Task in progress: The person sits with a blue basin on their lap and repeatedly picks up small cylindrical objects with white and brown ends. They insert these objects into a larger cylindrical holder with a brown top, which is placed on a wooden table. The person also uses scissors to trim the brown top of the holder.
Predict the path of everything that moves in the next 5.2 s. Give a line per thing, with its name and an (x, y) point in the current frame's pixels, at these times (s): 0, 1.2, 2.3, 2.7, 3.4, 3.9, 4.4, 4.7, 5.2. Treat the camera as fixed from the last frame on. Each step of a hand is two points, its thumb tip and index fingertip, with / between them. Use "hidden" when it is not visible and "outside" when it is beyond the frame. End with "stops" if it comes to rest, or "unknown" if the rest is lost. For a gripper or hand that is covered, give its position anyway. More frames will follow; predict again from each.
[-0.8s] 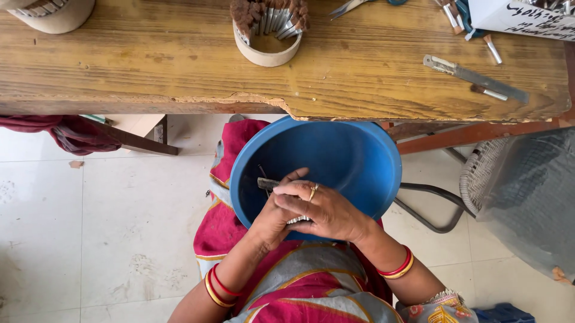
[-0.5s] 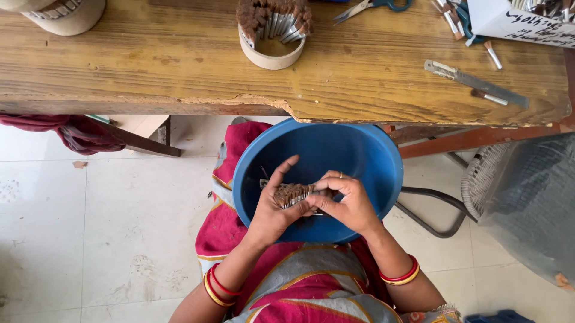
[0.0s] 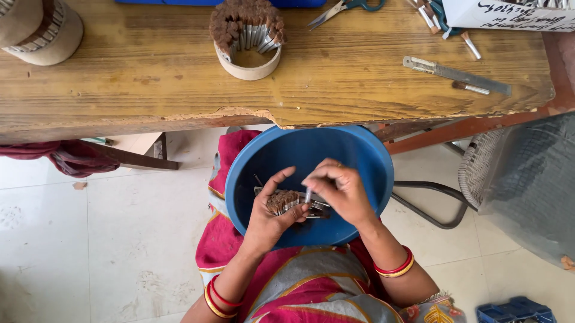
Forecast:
bundle of brown-bristled brush heads: (285, 201) (280, 198) (282, 199) (282, 202) (280, 201) (277, 200) (282, 200) (270, 199) (266, 201)
single brush head with silver ferrule: hidden hidden hidden hidden hidden (302, 193) (303, 192) (292, 1) hidden
small bunch of brush heads: hidden (319, 189) (319, 188) (318, 188) (323, 187) (327, 186) (326, 188) (389, 88) (334, 173)
left hand: (306, 207)/(293, 169) (300, 203)/(293, 172) (300, 205)/(293, 165) (301, 207)/(295, 168) (298, 206)/(295, 168) (298, 201)/(294, 168) (301, 206)/(295, 168) (287, 200)/(287, 174) (285, 202)/(276, 161)
right hand: (305, 190)/(303, 187) (301, 197)/(301, 194) (322, 171)/(317, 177) (309, 185)/(304, 186) (319, 179)/(315, 182) (303, 193)/(302, 195) (304, 193)/(302, 194) (341, 81)/(330, 69) (312, 163)/(305, 169)

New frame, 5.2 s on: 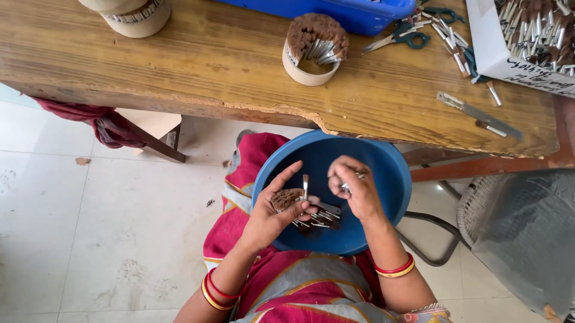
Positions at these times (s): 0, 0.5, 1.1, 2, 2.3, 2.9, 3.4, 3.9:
bundle of brown-bristled brush heads: (286, 200) (287, 200) (282, 196) (273, 198) (275, 204) (304, 219) (302, 204) (302, 202)
small bunch of brush heads: (352, 181) (343, 177) (335, 184) (299, 160) hidden hidden hidden hidden
left hand: (305, 203)/(299, 164) (305, 204)/(300, 164) (303, 197)/(305, 188) (280, 185)/(291, 182) (277, 182)/(285, 180) (312, 213)/(309, 176) (320, 210)/(309, 171) (317, 208)/(309, 168)
right hand: (332, 169)/(325, 174) (325, 178)/(320, 181) (309, 188)/(306, 185) (285, 154)/(292, 150) outside (295, 238)/(286, 202) (324, 199)/(318, 201) (322, 194)/(319, 195)

